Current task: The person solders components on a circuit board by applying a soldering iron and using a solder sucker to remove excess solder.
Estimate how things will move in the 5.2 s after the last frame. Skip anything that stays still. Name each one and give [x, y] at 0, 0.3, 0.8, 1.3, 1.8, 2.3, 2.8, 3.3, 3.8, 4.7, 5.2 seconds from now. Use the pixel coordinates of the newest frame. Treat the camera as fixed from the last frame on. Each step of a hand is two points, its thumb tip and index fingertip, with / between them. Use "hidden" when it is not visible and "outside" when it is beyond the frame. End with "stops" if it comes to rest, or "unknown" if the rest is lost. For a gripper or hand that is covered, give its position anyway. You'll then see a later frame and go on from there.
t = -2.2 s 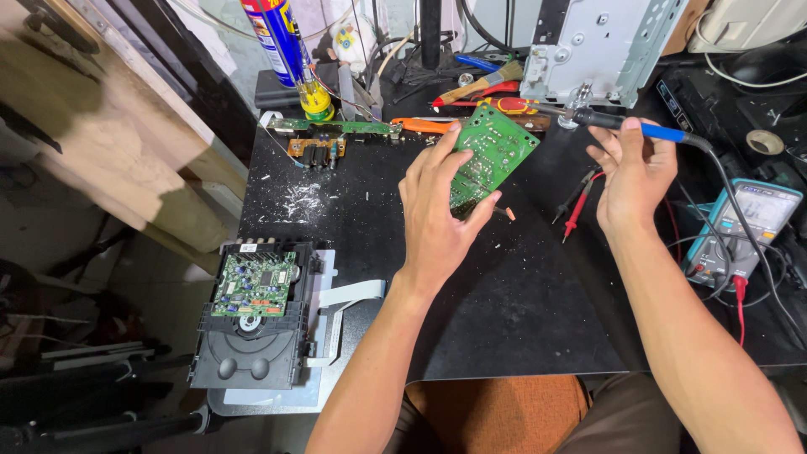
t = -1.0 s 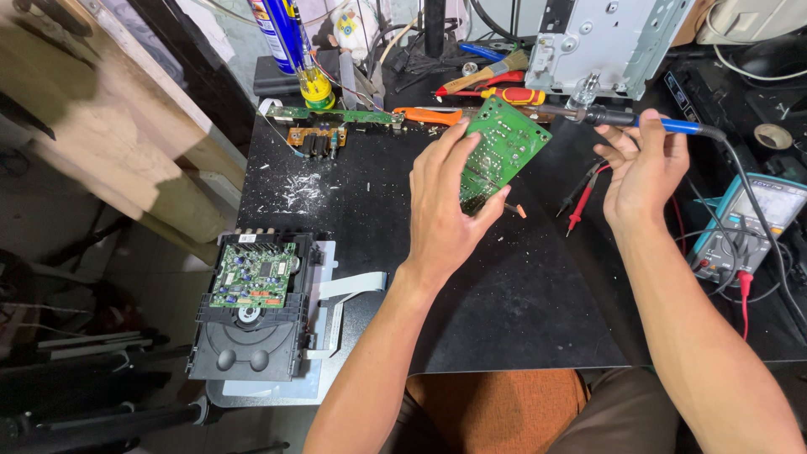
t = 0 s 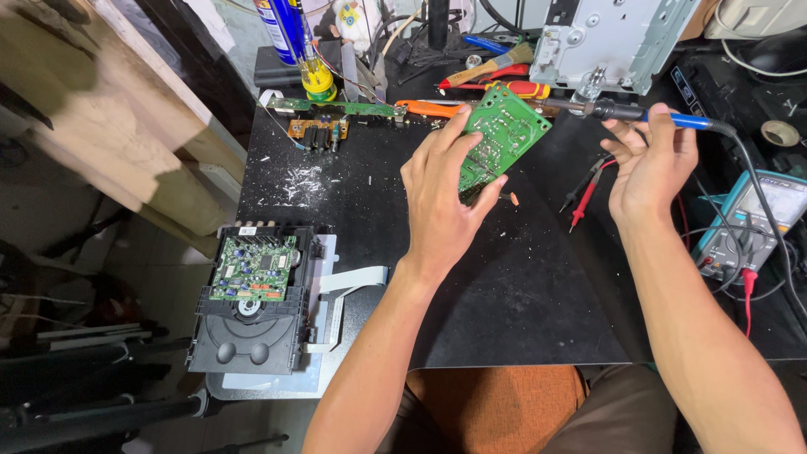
green and tan circuit board: [499, 139] [500, 139] [492, 142] [474, 155] [473, 160] [470, 160] [468, 158] [452, 162] [460, 158] [464, 141] [476, 151]
blue-handled soldering iron: [641, 113] [640, 113] [641, 114] [639, 113] [642, 112] [645, 112] [647, 112] [647, 111] [631, 117] [564, 138] [581, 139]
left hand: [502, 183]/[475, 136] [503, 182]/[478, 136] [507, 184]/[470, 125] [439, 152]/[490, 126] [429, 153]/[492, 127] [428, 153]/[489, 127] [426, 152]/[488, 127] [411, 146]/[471, 133] [454, 155]/[437, 148] [472, 165]/[430, 143] [472, 165]/[442, 152]
right hand: [662, 107]/[657, 110] [661, 107]/[657, 109] [662, 108]/[658, 109] [659, 106]/[655, 109] [664, 106]/[660, 108] [666, 106]/[661, 108] [666, 106]/[662, 108] [671, 105]/[667, 107] [604, 131]/[618, 126] [512, 179]/[553, 166] [513, 176]/[557, 170]

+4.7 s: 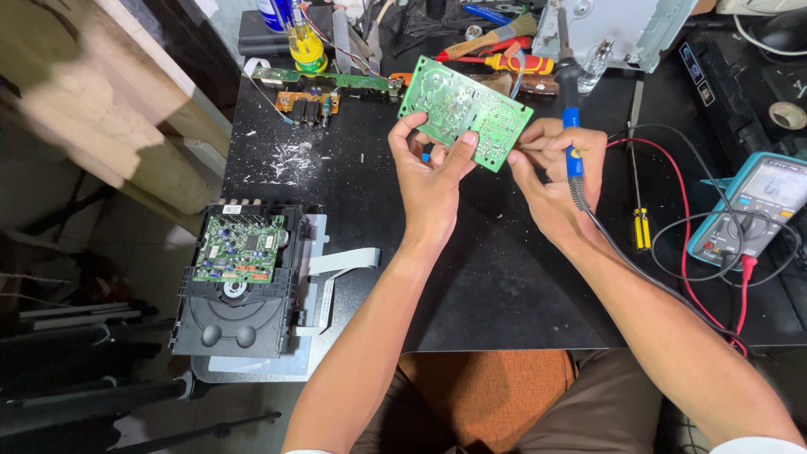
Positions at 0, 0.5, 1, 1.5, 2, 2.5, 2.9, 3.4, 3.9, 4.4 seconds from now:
green and tan circuit board: [464, 112] [476, 124] [495, 132] [496, 139] [511, 181] stops
blue-handled soldering iron: [570, 111] [589, 113] [609, 120] [672, 90] [640, 80] [629, 86] [588, 109] [559, 127] [554, 129] [550, 130]
blue solder wire spool: [426, 158] [426, 158] [426, 158] [426, 158] [426, 158] [426, 158] [423, 169] [412, 143] [441, 164] [440, 173]
left hand: [471, 139]/[427, 115] [470, 140]/[439, 125] [479, 146]/[476, 138] [495, 160]/[461, 122] [491, 180]/[489, 155] [456, 151]/[453, 138] [439, 178]/[429, 151] [413, 144]/[420, 137] [452, 171]/[453, 161] [464, 187]/[451, 176]
right hand: [512, 156]/[557, 142] [513, 152]/[562, 146] [517, 151]/[575, 153] [604, 127]/[630, 118] [653, 83]/[647, 59] [654, 78]/[645, 66] [614, 92]/[619, 67] [575, 108]/[591, 80] [571, 109]/[598, 72] [566, 109]/[591, 72]

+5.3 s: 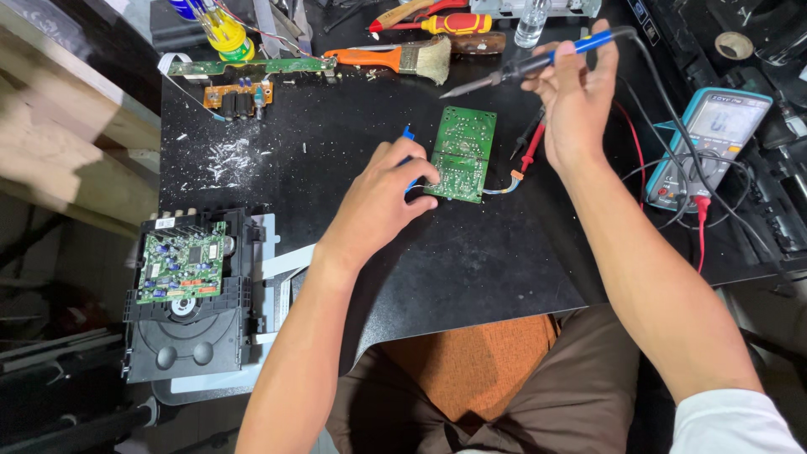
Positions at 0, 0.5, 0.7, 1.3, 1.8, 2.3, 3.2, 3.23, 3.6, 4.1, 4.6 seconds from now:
blue-handled soldering iron: [542, 61] [519, 90] [508, 96] [504, 97] [503, 94] stops
left hand: [437, 209]/[433, 181] [415, 187]/[416, 176] [421, 186]/[428, 176] [423, 185]/[430, 161] stops
right hand: [568, 46]/[596, 20] [539, 61]/[573, 25] [520, 69]/[550, 29] [511, 76]/[542, 32] [511, 75]/[546, 32] [509, 77]/[540, 28] [508, 76]/[542, 28] [509, 76]/[543, 26] [516, 70]/[550, 14] [505, 74]/[547, 14] [501, 73]/[552, 13]

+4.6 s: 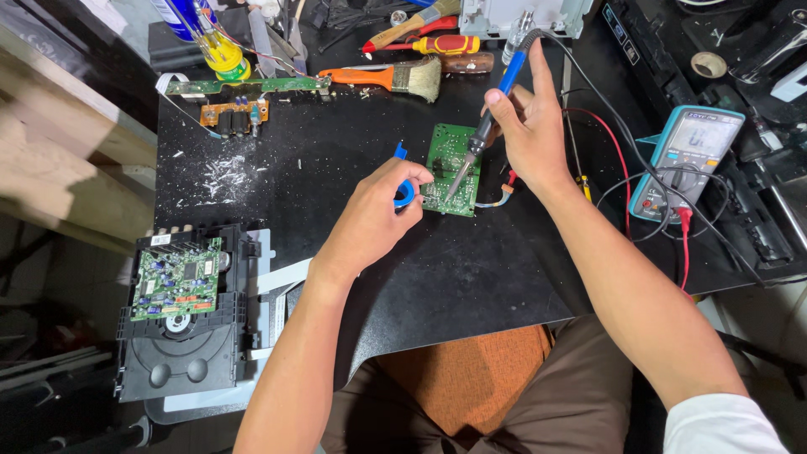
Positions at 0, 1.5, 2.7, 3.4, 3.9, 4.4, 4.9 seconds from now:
blue solder wire spool: [403, 194] [408, 197] [407, 200] [410, 201] [412, 202] [412, 200] [374, 180]
left hand: [422, 202]/[426, 178] [425, 205]/[429, 181] [423, 210]/[429, 182] [425, 210]/[431, 184] [428, 212]/[434, 186] [428, 209]/[433, 184] [396, 184]/[391, 156]

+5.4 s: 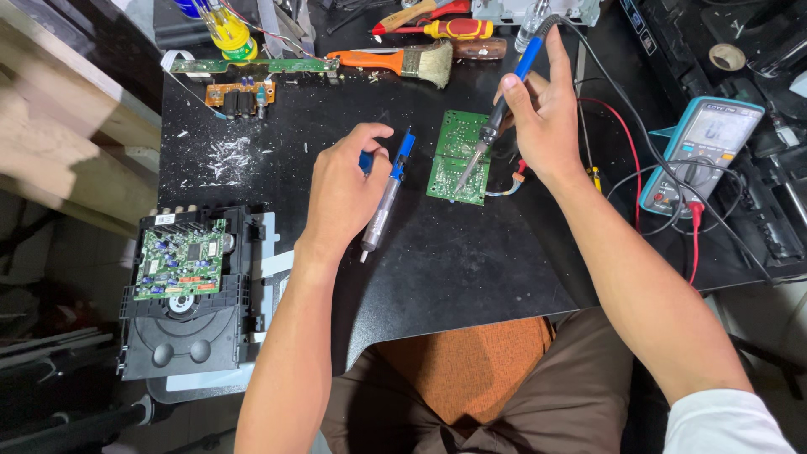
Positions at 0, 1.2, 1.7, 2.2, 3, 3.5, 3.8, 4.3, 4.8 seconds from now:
blue-handled soldering iron: [506, 96] [515, 91] [524, 101] [518, 103] [516, 102] stops
blue solder wire spool: [366, 161] [350, 155] [344, 157] [337, 160] stops
blue and silver solder sucker: [387, 195] [387, 195] [387, 195] [393, 169] [387, 159] [370, 134] [374, 136] stops
left hand: [383, 153]/[385, 131] [352, 167]/[356, 132] [387, 156]/[377, 139] [412, 176]/[398, 148] [402, 163]/[392, 129] [358, 117]/[358, 85] [348, 121]/[357, 96] [355, 123]/[381, 117] [349, 122]/[374, 121]
right hand: [506, 80]/[555, 23] [524, 70]/[569, 23] [533, 72]/[576, 31] [522, 78]/[573, 38] [520, 78]/[563, 36] [518, 82]/[563, 38] [515, 83]/[561, 42] [514, 83]/[556, 41] [513, 81]/[556, 38]

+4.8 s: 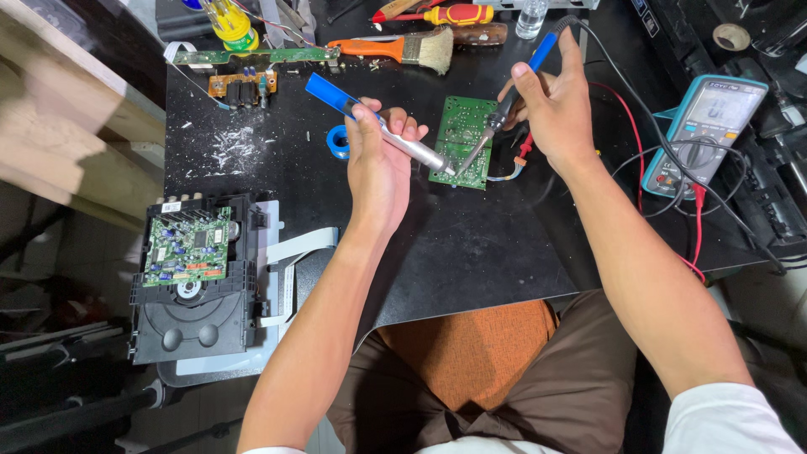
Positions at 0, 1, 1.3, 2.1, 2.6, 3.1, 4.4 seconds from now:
blue-handled soldering iron: [514, 90] [513, 93] [512, 94] [536, 76] [562, 87] [574, 84] [527, 89]
blue and silver solder sucker: [381, 126] [406, 122] [406, 123] [299, 119] [246, 120] [239, 115] [384, 130]
left hand: [354, 110]/[379, 108] [405, 120]/[422, 111] [409, 122]/[425, 113] [203, 115]/[295, 121] [163, 121]/[248, 124] [213, 107]/[244, 110] [371, 112]/[386, 120]
right hand: [517, 66]/[561, 22] [513, 72]/[563, 22] [513, 74]/[562, 21] [545, 51]/[591, 9] [569, 69]/[618, 28] [579, 64]/[628, 26] [533, 66]/[580, 23]

